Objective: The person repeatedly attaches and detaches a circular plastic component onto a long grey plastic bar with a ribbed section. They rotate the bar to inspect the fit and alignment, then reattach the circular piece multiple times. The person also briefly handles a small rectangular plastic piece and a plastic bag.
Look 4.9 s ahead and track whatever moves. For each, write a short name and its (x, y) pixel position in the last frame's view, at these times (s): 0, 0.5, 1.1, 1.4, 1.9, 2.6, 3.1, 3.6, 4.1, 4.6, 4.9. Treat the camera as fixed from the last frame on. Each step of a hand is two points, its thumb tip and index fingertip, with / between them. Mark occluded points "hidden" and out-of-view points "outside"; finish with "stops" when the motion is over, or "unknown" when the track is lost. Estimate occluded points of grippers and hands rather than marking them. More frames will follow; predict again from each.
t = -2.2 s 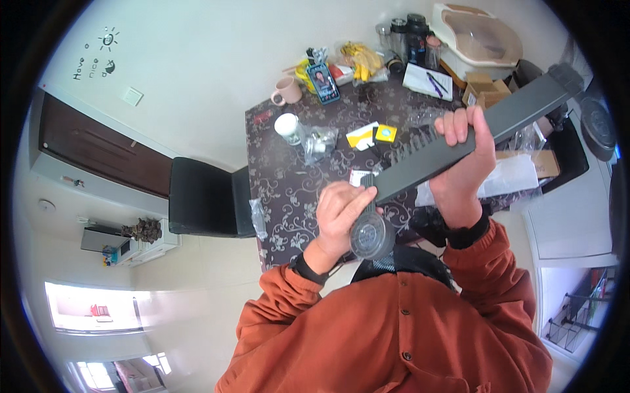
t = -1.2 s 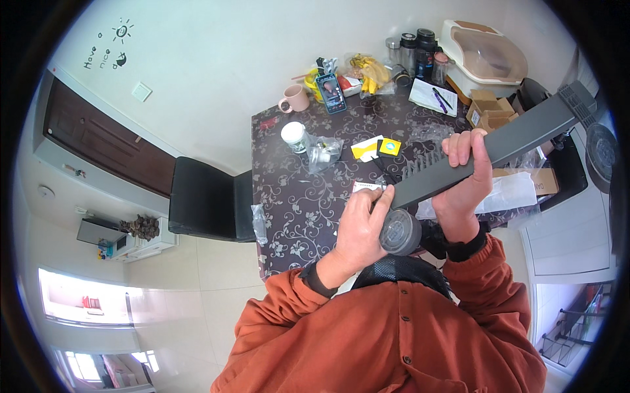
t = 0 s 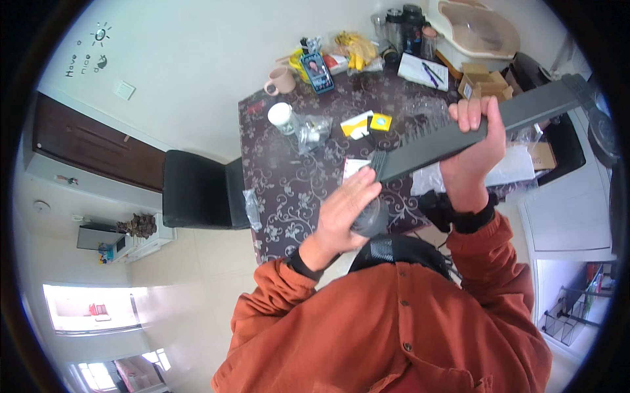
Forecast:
long grey plastic bar with hooks: (474, 130) (484, 130) (482, 129) (478, 133) (482, 136) (464, 130) (418, 105) (384, 127) (397, 133) (414, 132) (411, 132)
round grey suction cup bracket: (370, 214) (382, 210) (391, 208) (383, 206) (386, 201) (385, 209) (356, 174) (327, 149) (331, 128) (391, 155) (388, 172)
left hand: (377, 211)/(379, 183) (389, 213)/(388, 179) (391, 209)/(388, 177) (385, 207)/(380, 177) (382, 206)/(377, 176) (381, 196)/(380, 175) (364, 177)/(362, 167) (325, 163)/(314, 157) (338, 153)/(322, 154) (367, 190)/(371, 179) (380, 203)/(382, 186)
right hand: (491, 99)/(484, 120) (496, 101)/(493, 116) (483, 102)/(485, 119) (483, 104)/(484, 121) (479, 112)/(484, 124) (453, 107)/(454, 110) (409, 107)/(421, 95) (393, 133)/(394, 129) (415, 105)/(398, 114) (414, 107)/(416, 118) (406, 114)/(409, 125)

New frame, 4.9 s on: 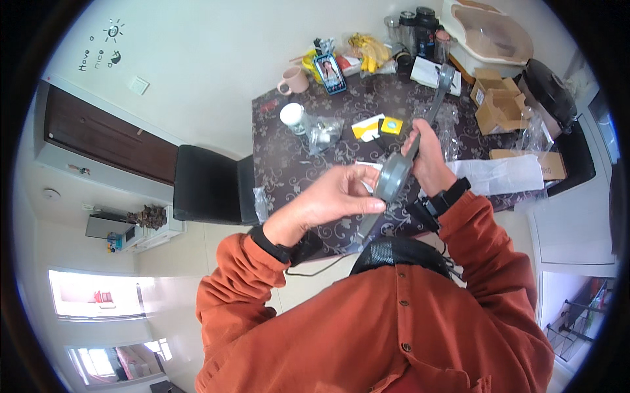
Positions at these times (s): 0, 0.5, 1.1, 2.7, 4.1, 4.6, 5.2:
long grey plastic bar with hooks: (418, 138) (415, 139) (425, 158) (444, 143) (409, 130) (398, 130) (392, 133)
round grey suction cup bracket: (392, 178) (403, 178) (447, 171) (459, 176) (320, 149) (318, 145) (322, 153)
left hand: (382, 208)/(385, 191) (382, 209)/(389, 196) (404, 226)/(413, 195) (439, 211)/(437, 178) (336, 148)/(332, 137) (334, 135)/(317, 103) (327, 118)/(310, 99)
right hand: (414, 119)/(418, 130) (413, 116)/(416, 131) (425, 116)/(415, 122) (446, 115)/(438, 121) (433, 128)/(423, 114) (415, 132)/(405, 115) (411, 139)/(398, 132)

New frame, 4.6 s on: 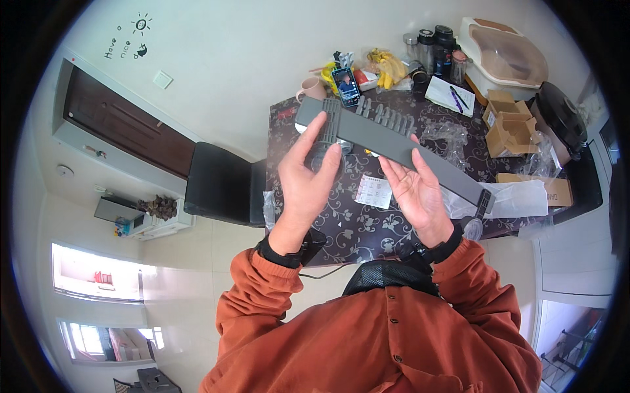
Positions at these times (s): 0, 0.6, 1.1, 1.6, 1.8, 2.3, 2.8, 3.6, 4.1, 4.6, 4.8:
long grey plastic bar with hooks: (399, 148) (393, 150) (391, 157) (403, 174) (403, 176) (404, 182) (402, 185) (397, 187) (392, 191) stops
round grey suction cup bracket: (322, 157) (325, 165) (341, 154) (359, 164) (364, 166) (385, 175) (391, 167) (365, 190) (357, 193) (352, 184) (345, 193)
left hand: (337, 149)/(324, 118) (331, 133)/(318, 114) (363, 149)/(354, 125) (380, 167)/(379, 141) (383, 168)/(377, 147) (391, 180)/(391, 168) (385, 174)/(381, 171) (381, 186)/(369, 184) (377, 189)/(364, 183) (362, 188)/(351, 180) (364, 190)/(353, 183)
right hand: (416, 151)/(409, 134) (413, 158)/(401, 150) (392, 167)/(379, 176) (396, 179)/(392, 157) (396, 174)/(393, 158) (398, 170)/(394, 155) (397, 176)/(393, 159) (392, 183)/(392, 170) (386, 184)/(389, 173) (382, 185)/(384, 174) (380, 185)/(382, 173)

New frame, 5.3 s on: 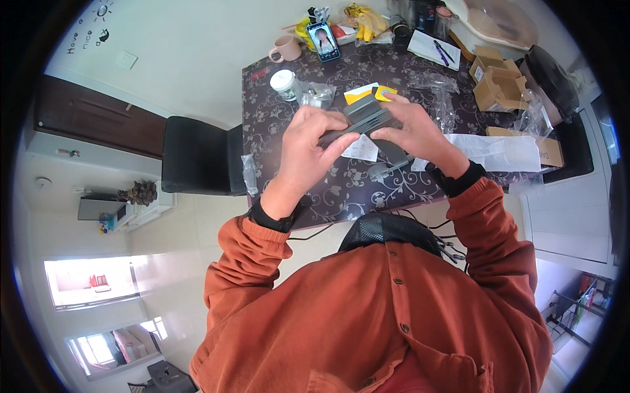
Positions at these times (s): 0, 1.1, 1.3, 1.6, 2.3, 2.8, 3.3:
long grey plastic bar with hooks: (382, 140) (386, 137) (386, 133) (392, 134) (388, 129) (384, 124) (386, 116)
round grey suction cup bracket: (331, 139) (332, 135) (329, 130) (337, 123) (336, 122) (338, 122) (341, 125)
left hand: (355, 139)/(343, 127) (351, 133)/(339, 124) (352, 127)/(338, 119) (357, 123)/(353, 93) (353, 121)/(353, 82) (355, 122)/(351, 77) (323, 87)/(345, 63)
right hand: (374, 133)/(377, 123) (373, 134)/(371, 116) (374, 128)/(370, 108) (379, 121)/(379, 111) (380, 113)/(364, 89) (374, 97)/(359, 90) (378, 84)/(360, 78)

